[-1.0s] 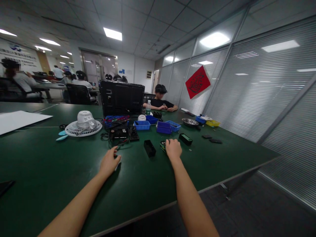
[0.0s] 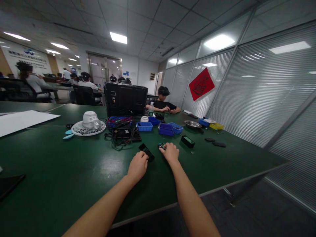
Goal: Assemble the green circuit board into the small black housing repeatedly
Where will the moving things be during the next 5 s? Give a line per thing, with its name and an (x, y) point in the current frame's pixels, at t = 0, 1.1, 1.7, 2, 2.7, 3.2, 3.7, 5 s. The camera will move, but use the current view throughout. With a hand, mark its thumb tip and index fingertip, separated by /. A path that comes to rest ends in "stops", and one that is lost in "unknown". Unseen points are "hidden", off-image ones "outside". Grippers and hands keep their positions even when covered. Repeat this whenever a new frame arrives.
green circuit board: (162, 147) (157, 149) (160, 149) (154, 143) (151, 147) (150, 148) (150, 148) (148, 149)
left hand: (146, 160)/(148, 160) (147, 162)/(149, 156) (148, 165)/(152, 156) (149, 165)/(152, 156) (149, 162)/(153, 159) (148, 162)/(152, 157) (148, 162)/(151, 159) (143, 158)/(145, 150)
right hand: (162, 147)/(166, 146) (157, 152)/(160, 148) (160, 150)/(163, 150) (157, 142)/(158, 142) (151, 148)/(154, 146) (150, 149)/(153, 147) (149, 151)/(152, 148) (147, 154)/(150, 149)

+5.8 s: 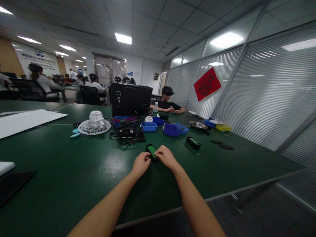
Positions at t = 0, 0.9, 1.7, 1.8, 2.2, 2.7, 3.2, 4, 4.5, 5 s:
small black housing: (152, 153) (150, 151) (138, 149) (134, 150) (104, 151) (73, 152) (76, 152) (88, 154) (109, 164) (126, 153)
left hand: (148, 160)/(151, 155) (142, 155)/(143, 150) (137, 154)/(134, 147) (132, 154)/(130, 147) (99, 154)/(98, 147) (72, 154)/(67, 152) (64, 154)/(64, 157) (85, 161)/(82, 153) (100, 171)/(109, 159) (123, 158)/(123, 149)
right hand: (157, 154)/(155, 155) (149, 160)/(152, 148) (155, 154)/(151, 149) (155, 153)/(152, 149) (154, 154)/(151, 151) (153, 155)/(150, 154) (153, 155)/(149, 155) (152, 155)/(149, 155) (131, 161)/(129, 156) (128, 157)/(130, 150)

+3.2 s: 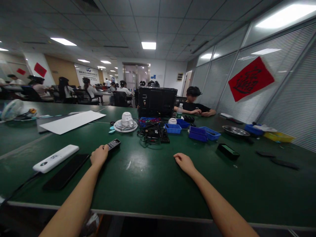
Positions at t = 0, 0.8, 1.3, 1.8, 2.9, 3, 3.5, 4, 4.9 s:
small black housing: (113, 145) (121, 148) (138, 159) (152, 152) (178, 151) (181, 151) (192, 150) (194, 151) (186, 147)
left hand: (106, 145)/(105, 148) (119, 153)/(117, 146) (131, 164)/(138, 155) (150, 156)/(149, 147) (151, 155)/(151, 151) stops
right hand: (177, 158)/(174, 157) (177, 158)/(174, 158) (156, 160)/(155, 155) (154, 156)/(155, 149) (178, 155)/(183, 149) (181, 155)/(186, 149) (194, 150)/(196, 155) (193, 154)/(200, 154) (186, 151)/(190, 144)

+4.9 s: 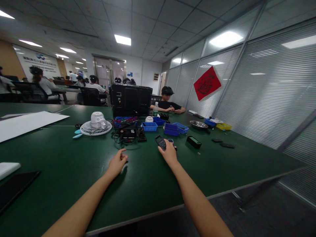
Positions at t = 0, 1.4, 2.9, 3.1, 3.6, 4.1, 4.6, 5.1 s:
small black housing: (161, 143) (157, 149) (156, 154) (156, 153) (154, 153) (153, 154) (154, 153) (144, 151)
green circuit board: (172, 144) (170, 145) (166, 145) (160, 142) (156, 147) (156, 149) (154, 151) (144, 149)
left hand: (127, 156)/(126, 151) (157, 157)/(161, 151) (155, 162)/(157, 157) (155, 161)/(155, 154) (156, 163)/(153, 153) (156, 162)/(153, 153) (156, 162)/(153, 153) (148, 157)/(146, 148)
right hand: (160, 147)/(164, 139) (170, 148)/(174, 148) (166, 146)/(169, 147) (162, 142)/(164, 143) (156, 148)/(158, 145) (155, 150)/(158, 147) (157, 148)/(158, 150) (152, 152)/(150, 155)

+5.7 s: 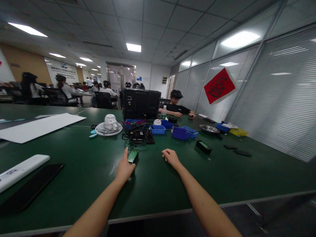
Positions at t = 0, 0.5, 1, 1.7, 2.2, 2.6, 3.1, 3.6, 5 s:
small black housing: (133, 157) (85, 154) (90, 154) (135, 156) (142, 156) (148, 158) (158, 153) (171, 150) (175, 150)
green circuit board: (133, 155) (85, 152) (90, 152) (135, 155) (141, 155) (148, 155) (159, 152) (172, 149) (171, 149)
left hand: (133, 164)/(126, 148) (94, 152)/(74, 149) (95, 154)/(80, 149) (137, 160)/(131, 152) (144, 155)/(140, 152) (143, 154)/(146, 156) (145, 154)/(146, 157) (143, 154)/(145, 156) (145, 156)/(147, 159)
right hand: (163, 152)/(162, 155) (163, 152)/(162, 155) (166, 150)/(164, 152) (163, 152)/(162, 155) (159, 155)/(157, 159) (146, 162)/(150, 149) (159, 157)/(165, 148) (170, 153)/(176, 152) (173, 151)/(179, 152)

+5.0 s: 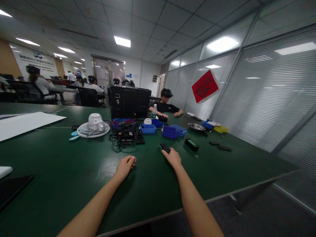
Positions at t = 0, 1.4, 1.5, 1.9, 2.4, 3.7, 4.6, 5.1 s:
small black housing: (165, 149) (173, 141) (170, 142) (152, 150) (151, 154) stops
left hand: (135, 157)/(136, 161) (135, 158)/(136, 162) (136, 158)/(137, 162) (140, 159)/(141, 159) (143, 160)/(143, 155) (149, 165)/(150, 162) (147, 164)/(149, 157) (148, 163)/(147, 156)
right hand: (163, 151)/(169, 150) (170, 145)/(176, 143) (167, 146)/(173, 141) (152, 155)/(157, 146) (152, 154)/(156, 157) (165, 153)/(168, 150) (158, 154)/(161, 151) (160, 142)/(160, 142)

